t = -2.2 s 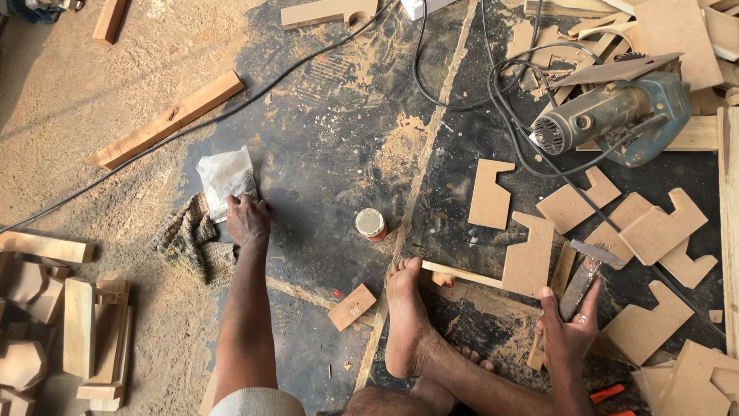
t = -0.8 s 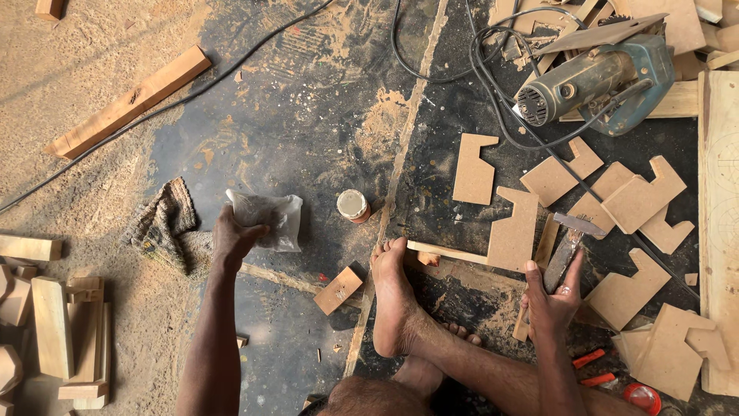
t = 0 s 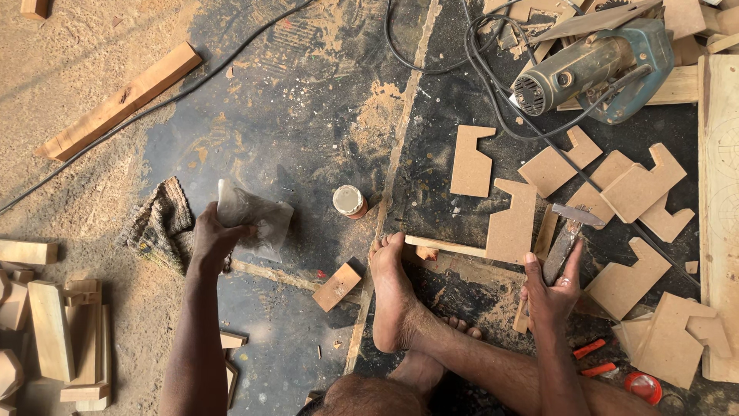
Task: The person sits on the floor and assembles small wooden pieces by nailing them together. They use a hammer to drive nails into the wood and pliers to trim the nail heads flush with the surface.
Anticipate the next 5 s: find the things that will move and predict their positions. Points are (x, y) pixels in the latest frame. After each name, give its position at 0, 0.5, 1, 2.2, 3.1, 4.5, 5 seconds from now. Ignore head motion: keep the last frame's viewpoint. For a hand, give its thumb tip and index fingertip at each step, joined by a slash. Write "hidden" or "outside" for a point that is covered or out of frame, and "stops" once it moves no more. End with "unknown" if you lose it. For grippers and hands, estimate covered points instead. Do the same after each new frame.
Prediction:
clear plastic bag of nails: (255, 220) (248, 219) (215, 188) (136, 173) stops
hammer: (566, 239) (564, 233) (539, 212) (527, 249) (477, 240) (419, 206) (409, 238)
left hand: (255, 228)/(237, 206) (242, 222)/(221, 207) (283, 186)/(267, 173) (235, 195)/(233, 186) (396, 251)/(406, 237) (343, 225)/(350, 223) (364, 227)/(363, 214)
right hand: (529, 257)/(578, 239) (527, 251)/(575, 234) (505, 233)/(552, 216) (489, 264)/(548, 243) (441, 255)/(500, 234) (386, 222)/(440, 202) (405, 276)/(435, 245)

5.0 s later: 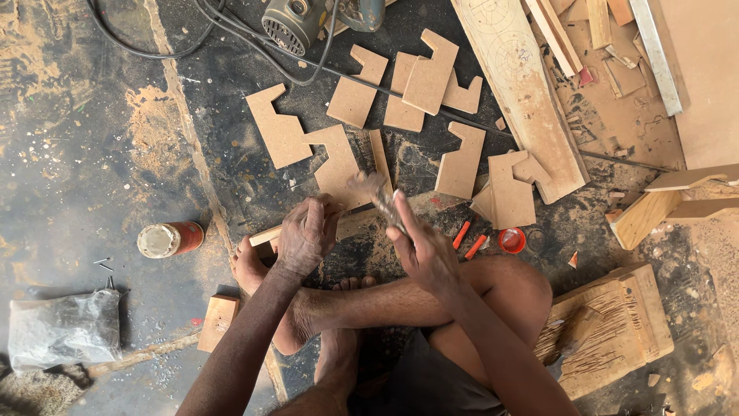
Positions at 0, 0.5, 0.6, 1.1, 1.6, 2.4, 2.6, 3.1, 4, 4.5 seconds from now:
hammer: (380, 199) (384, 193) (380, 197) (387, 185) (406, 176) (388, 192) (384, 193) (399, 142) (393, 164) (382, 199)
notched MDF panel: (338, 168) (338, 168) (338, 168) (338, 168) (338, 168) (338, 168) (338, 168) (338, 168) (349, 145) (349, 145)
left hand: (337, 212)/(331, 202) (344, 195)/(335, 183) (346, 194)/(337, 182) (356, 186)/(349, 171) (361, 181)/(353, 168) (357, 190)/(351, 178) (353, 190)/(348, 178) (356, 207)/(345, 164) (338, 202)/(324, 147) (347, 202)/(327, 147)
right hand: (395, 230)/(404, 192) (399, 221)/(401, 187) (395, 224)/(393, 190) (409, 219)/(408, 184) (418, 206)/(426, 170) (407, 223)/(407, 189) (405, 221)/(409, 184) (374, 172)/(416, 129) (396, 194)/(412, 161) (391, 231)/(398, 198)

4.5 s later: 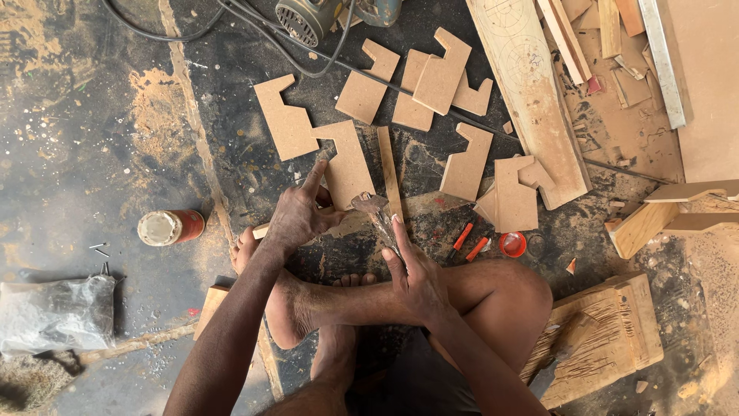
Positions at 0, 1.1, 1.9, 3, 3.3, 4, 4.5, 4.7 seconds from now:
hammer: (379, 218) (404, 216) (397, 213) (378, 201) (394, 206) (385, 200) (349, 200) (378, 197)
notched MDF panel: (346, 166) (346, 167) (342, 162) (337, 157) (338, 155) (335, 153) stops
left hand: (342, 217)/(323, 160) (339, 218)/(320, 159) (336, 215)/(317, 155) (329, 212)/(311, 151) (329, 211)/(313, 150) (327, 208)/(311, 147) (326, 205)/(309, 141) (323, 205)/(306, 143)
right hand: (386, 252)/(395, 217) (403, 251)/(422, 217) (389, 244)/(400, 210) (383, 235)/(382, 203) (390, 233)/(402, 201) (383, 232)/(395, 199) (369, 234)/(374, 196) (372, 227)/(377, 193)

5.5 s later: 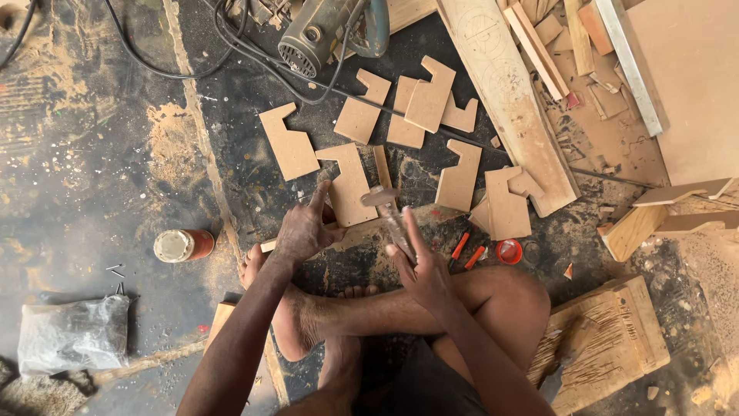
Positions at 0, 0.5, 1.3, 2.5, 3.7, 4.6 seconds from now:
hammer: (389, 216) (395, 198) (362, 201) (403, 174) (426, 188) (426, 188)
small red glue jar: (184, 245) (184, 245) (184, 245) (184, 245) (186, 244) (282, 254)
notched MDF panel: (349, 186) (319, 181) (296, 198) (281, 212) (297, 185) (297, 185)
pale rectangular wooden board: (269, 245) (358, 213) (326, 234) (325, 227) (339, 205) (339, 205)
left hand: (340, 236)/(326, 183) (340, 230)/(320, 186) (317, 249)/(267, 201) (288, 254)/(282, 246) (214, 236)/(174, 230) (304, 262)/(276, 234)
right hand: (392, 248)/(410, 208) (373, 235)/(402, 192) (363, 232)/(387, 187) (394, 205)/(421, 169) (398, 213)/(419, 181) (297, 306)/(300, 261)

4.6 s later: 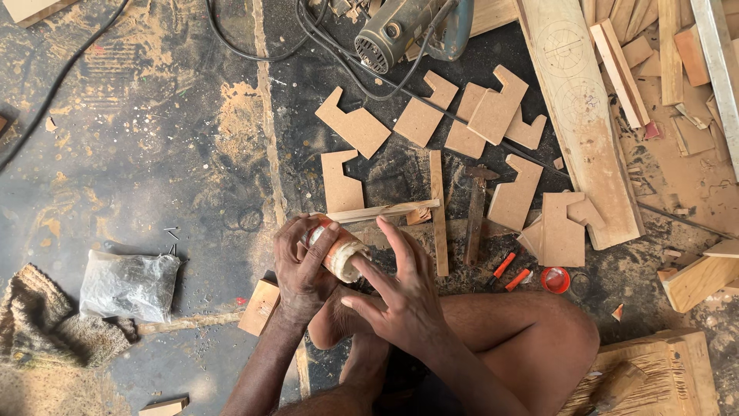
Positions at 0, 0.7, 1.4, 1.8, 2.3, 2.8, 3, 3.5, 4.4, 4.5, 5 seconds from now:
small red glue jar: (336, 247) (347, 251) (342, 244) (320, 231) (249, 194) (251, 188) stops
left hand: (354, 259)/(335, 226) (355, 266)/(355, 233) (347, 248)/(337, 213) (333, 230)/(302, 201) (276, 190)/(225, 167) (255, 202)/(236, 189) (293, 208)/(276, 190) (299, 215)/(286, 195) stops
right hand: (344, 303)/(354, 257) (337, 284)/(363, 221) (355, 289)/(358, 247) (366, 277)/(368, 251) (328, 234)/(332, 194) (330, 229)/(337, 185) (328, 227)/(340, 182) (314, 223)/(335, 178) (315, 231)/(332, 184) (315, 227)/(335, 181) (330, 228)/(350, 181)

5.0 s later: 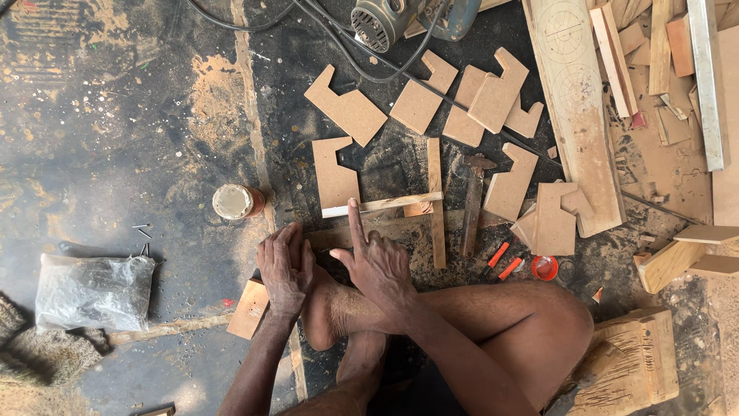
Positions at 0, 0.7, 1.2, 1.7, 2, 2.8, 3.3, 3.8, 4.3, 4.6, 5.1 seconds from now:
notched MDF panel: (348, 109) (348, 109) (348, 109) (354, 110) (344, 142) (340, 175) stops
left hand: (306, 244)/(293, 225) (305, 242)/(292, 225) (351, 162)/(320, 131) (389, 137)/(343, 57) (369, 196)/(347, 94) (338, 224)/(342, 134) (337, 223)/(342, 199) (329, 225)/(335, 202) (330, 222)/(322, 214) (327, 224)/(322, 215) (325, 227)/(332, 197)
right hand: (335, 255)/(357, 205) (353, 254)/(373, 205) (412, 223)/(447, 181) (445, 228)/(482, 193) (446, 217)/(473, 180) (363, 197)/(387, 142) (364, 199)/(386, 146) (360, 199)/(385, 146) stops

